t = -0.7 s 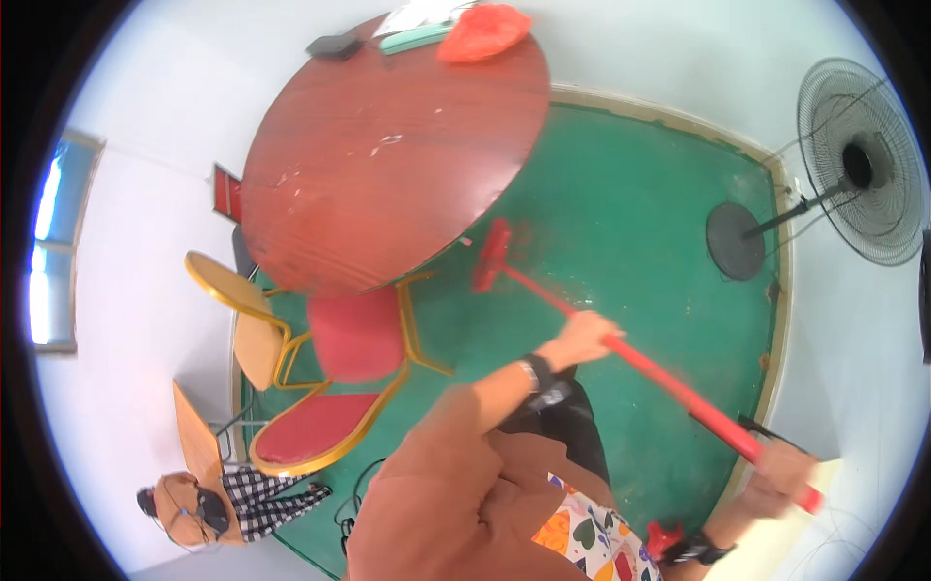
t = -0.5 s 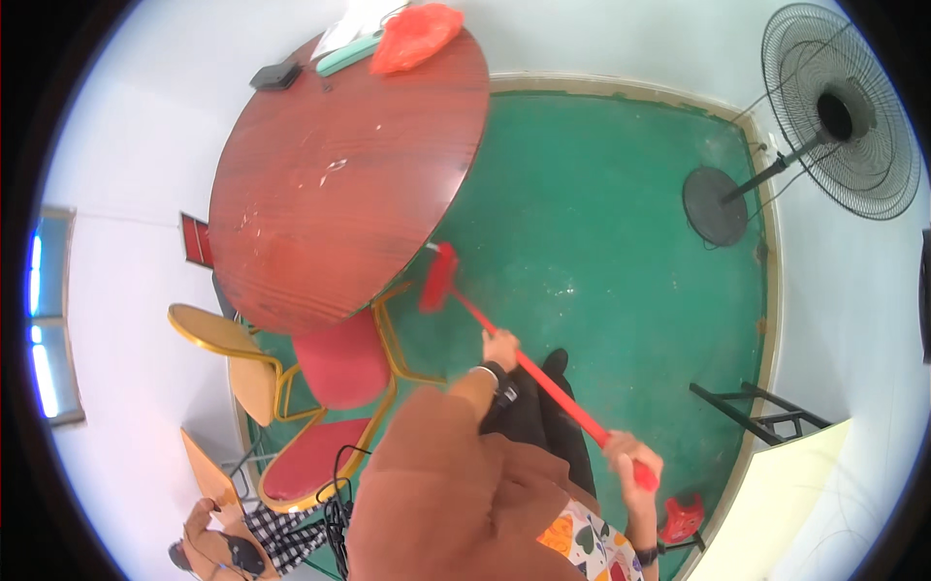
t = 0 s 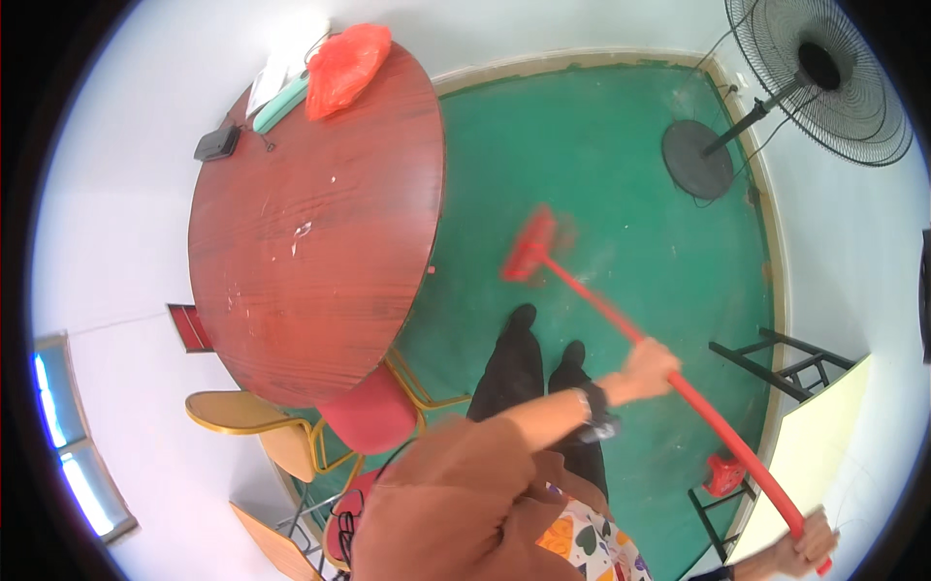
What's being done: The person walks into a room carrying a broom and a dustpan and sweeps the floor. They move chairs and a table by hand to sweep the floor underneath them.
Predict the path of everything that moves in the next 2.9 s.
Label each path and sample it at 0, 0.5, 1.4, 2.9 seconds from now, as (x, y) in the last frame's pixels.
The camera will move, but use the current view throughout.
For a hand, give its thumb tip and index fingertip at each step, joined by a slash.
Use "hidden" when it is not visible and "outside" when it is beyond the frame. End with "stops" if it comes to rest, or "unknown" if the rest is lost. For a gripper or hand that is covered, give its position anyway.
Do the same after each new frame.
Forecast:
red broom: (618, 321) (583, 300) (656, 280) (633, 117)
left hand: (670, 382)/(664, 378) (608, 366)/(606, 355) (669, 347)/(671, 341) (684, 161)/(690, 140)
right hand: (826, 547)/(807, 556) (723, 525)/(709, 534) (771, 521)/(753, 534) (906, 304)/(881, 316)

